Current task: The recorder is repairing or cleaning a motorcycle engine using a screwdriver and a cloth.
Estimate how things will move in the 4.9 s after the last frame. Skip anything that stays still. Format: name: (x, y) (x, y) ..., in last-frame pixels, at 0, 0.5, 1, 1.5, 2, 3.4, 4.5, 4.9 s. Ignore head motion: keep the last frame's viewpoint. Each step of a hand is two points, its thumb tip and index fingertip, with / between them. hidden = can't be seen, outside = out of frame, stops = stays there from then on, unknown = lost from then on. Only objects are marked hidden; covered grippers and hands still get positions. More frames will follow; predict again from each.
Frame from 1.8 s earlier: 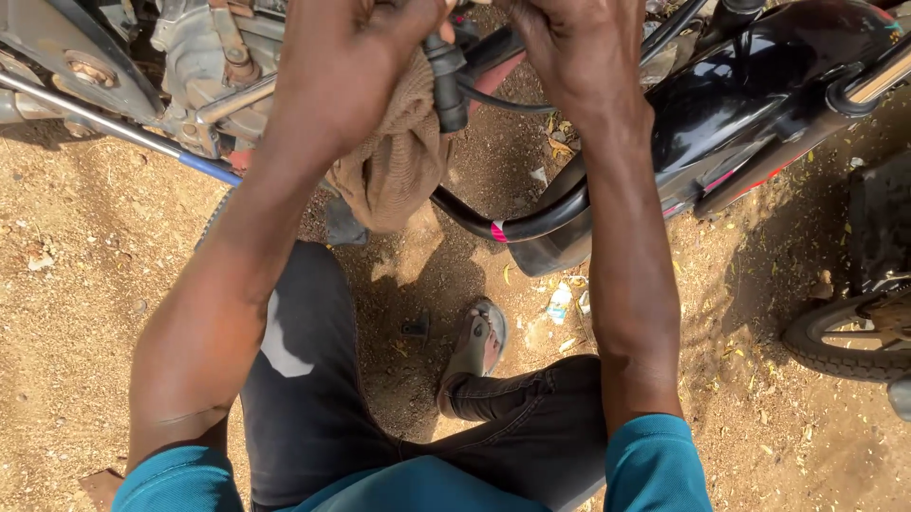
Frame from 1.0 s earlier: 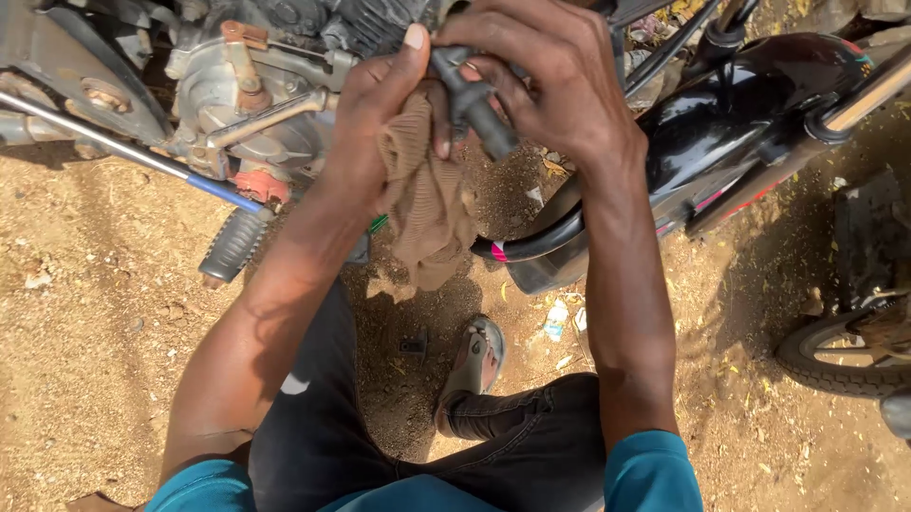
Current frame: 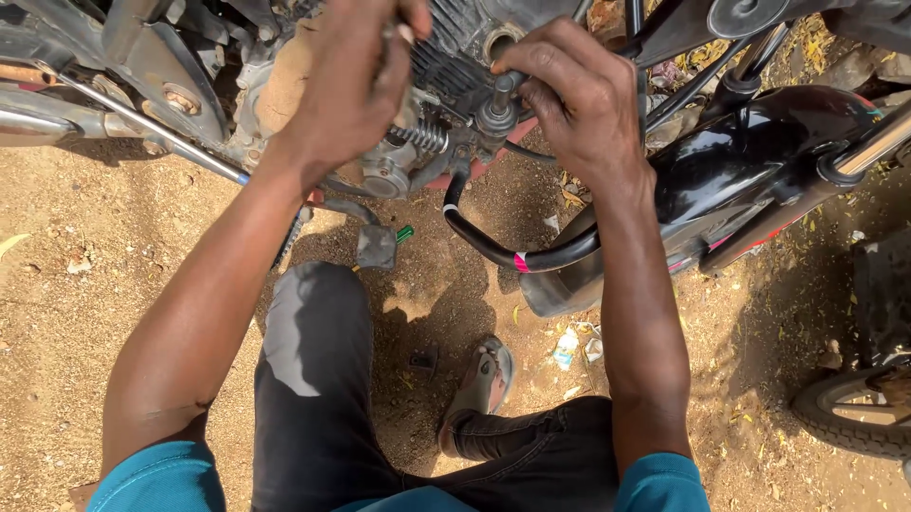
brown cloth: (289, 78) (329, 128) (315, 73) stops
black spark plug cap: (500, 104) (495, 106) (497, 108) (521, 94) (477, 28) (468, 86) (468, 161) (467, 173)
ignition cable with brass tip: hidden hidden hidden hidden (582, 18) (570, 70) (594, 77) (594, 79)
left hand: (387, 18)/(405, 9) (366, 37)/(349, 6) (375, 58)/outside (461, 163)/(542, 114) (503, 56)/(472, 17) (442, 78)/(453, 67) (446, 157)/(455, 148) (446, 164)/(455, 161)
right hand: (519, 78)/(502, 58) (514, 81)/(497, 63) (509, 84)/(493, 66) (542, 85)/(541, 61) (530, 73)/(518, 45) (560, 70)/(544, 60) (580, 87)/(566, 82) (573, 90)/(563, 82)

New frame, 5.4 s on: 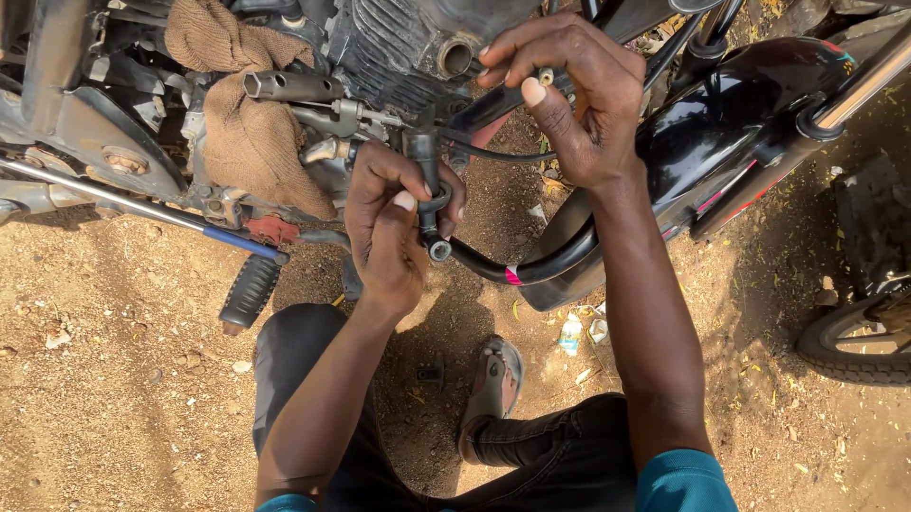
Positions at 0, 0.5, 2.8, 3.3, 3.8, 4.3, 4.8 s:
black spark plug cap: (428, 192) (431, 196) hidden hidden (349, 188) stops
screwdriver with green handle and yellow shaft: (372, 245) (372, 245) (372, 245) (379, 245) (473, 262) (516, 222) (503, 220)
left hand: (407, 192)/(414, 185) (407, 193)/(419, 186) (115, 326)/(150, 299) (205, 239)/(229, 214) (291, 192)/(299, 172) (326, 195)/(259, 158) (345, 216)/(322, 179)
right hand: (525, 92)/(513, 77) (536, 70)/(507, 53) (355, 260)/(348, 249) (380, 297)/(351, 257) (481, 283)/(477, 273) (513, 228)/(509, 229) (509, 222)/(504, 221)

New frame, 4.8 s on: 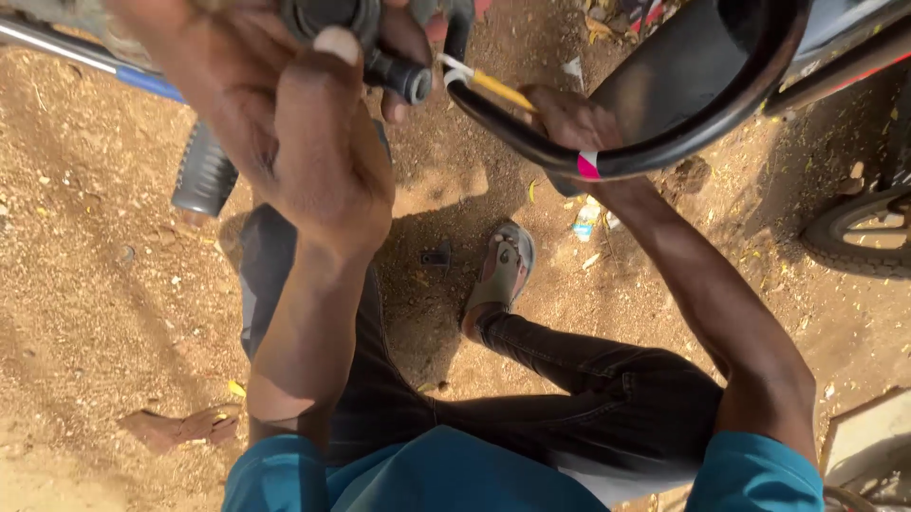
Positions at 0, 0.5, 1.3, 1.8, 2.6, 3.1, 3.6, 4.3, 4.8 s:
black spark plug cap: (356, 43) (611, 259) (401, 70) (473, 80) (419, 192) (446, 448) (506, 198) (424, 77) outside
screwdriver with green handle and yellow shaft: (524, 102) (538, 129) (576, 203) (590, 222) (791, 247) (861, 213) (807, 253) (775, 314) (758, 220)
left hand: (342, 97)/(298, 18) (640, 290)/(688, 233) (471, 28)/(449, 42) (536, 57)/(522, 62) (359, 126)/(444, 144) (494, 349)/(498, 391) (449, 180)/(510, 173) outside/(420, 46) outside
right hand: (537, 106)/(530, 104) (626, 226)/(628, 226) (595, 247)/(564, 199) (575, 251)/(576, 172) (776, 253)/(795, 220) (885, 231)/(836, 190) (828, 271)/(787, 218) (780, 355)/(644, 241) (790, 264)/(569, 169)

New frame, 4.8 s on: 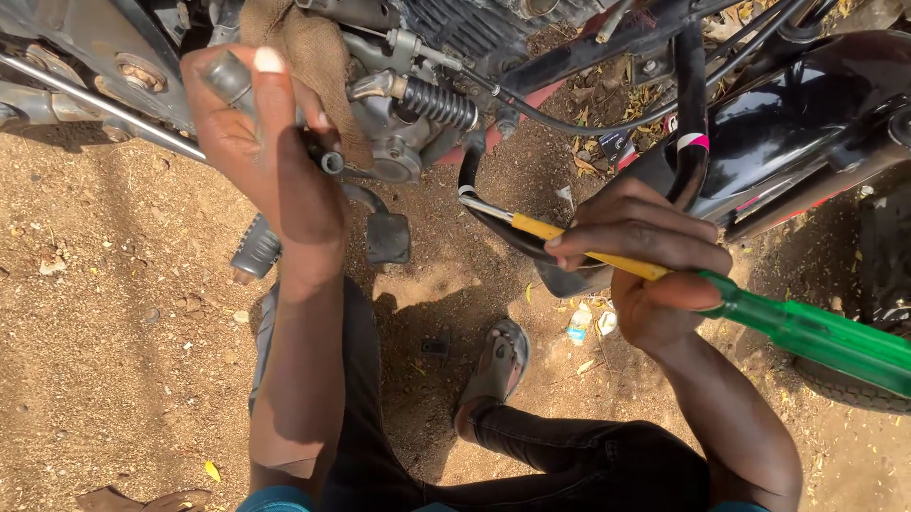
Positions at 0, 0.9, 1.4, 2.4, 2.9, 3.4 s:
black spark plug cap: (270, 111) (427, 154) (440, 155) (431, 149) (436, 152) (437, 158)
screwdriver with green handle and yellow shaft: (683, 284) (613, 363) (635, 356) (617, 351) (639, 348) (633, 382)
left hand: (276, 64)/(286, 88) (441, 126)/(448, 136) (457, 123)/(462, 137) (434, 114)/(447, 126) (450, 123)/(458, 128) (452, 130)/(453, 131)
right hand: (691, 304)/(561, 249) (605, 435)/(526, 304) (609, 413)/(528, 296) (608, 407)/(532, 300) (600, 360)/(535, 308) (584, 381)/(539, 319)

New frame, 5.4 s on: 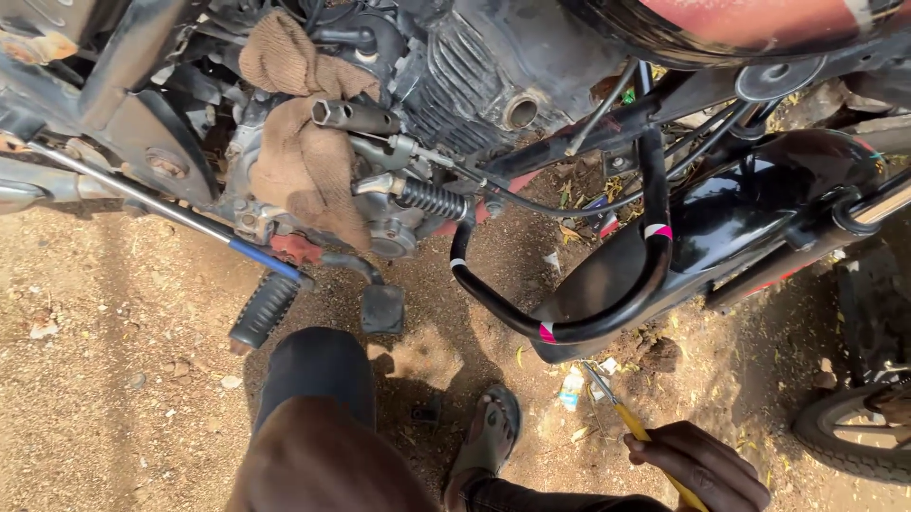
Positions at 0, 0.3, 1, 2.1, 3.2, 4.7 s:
black spark plug cap: hidden hidden (565, 325) (524, 287) (564, 288) (608, 284)
screwdriver with green handle and yellow shaft: (648, 444) (657, 453) (633, 447) (600, 492) (623, 472) (628, 397)
right hand: (641, 480)/(640, 434) (669, 497)/(655, 454) (624, 496)/(621, 453) (569, 510)/(578, 450) (593, 479)/(597, 425) (644, 452)/(623, 399)

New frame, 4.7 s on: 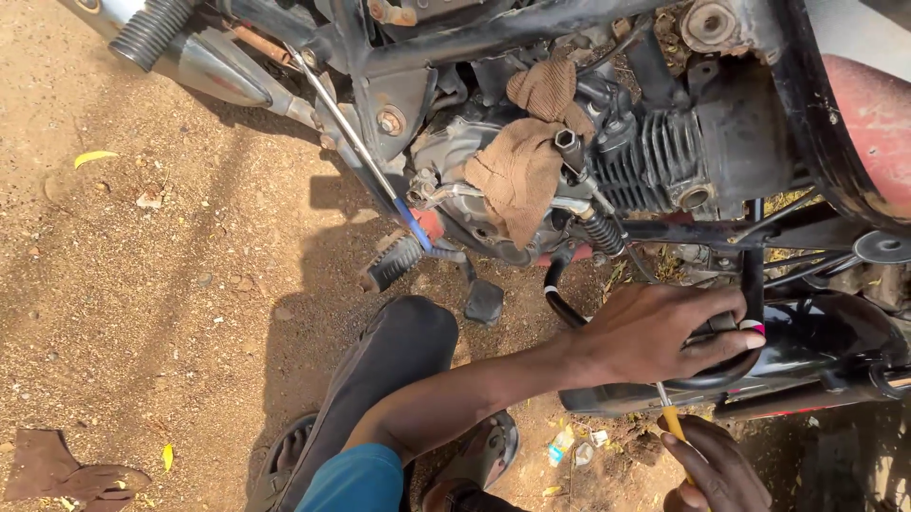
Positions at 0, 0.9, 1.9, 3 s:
black spark plug cap: (712, 327) (692, 322) (704, 331) (745, 406)
screwdriver with green handle and yellow shaft: (679, 434) (681, 503) (687, 483) (782, 500)
left hand: (750, 352)/(734, 322) (723, 345)/(710, 339) (736, 353)/(717, 343) (754, 446)/(745, 385)
right hand: (685, 482)/(669, 436) (660, 477)/(648, 455) (684, 511)/(658, 477) (716, 452)/(722, 436)

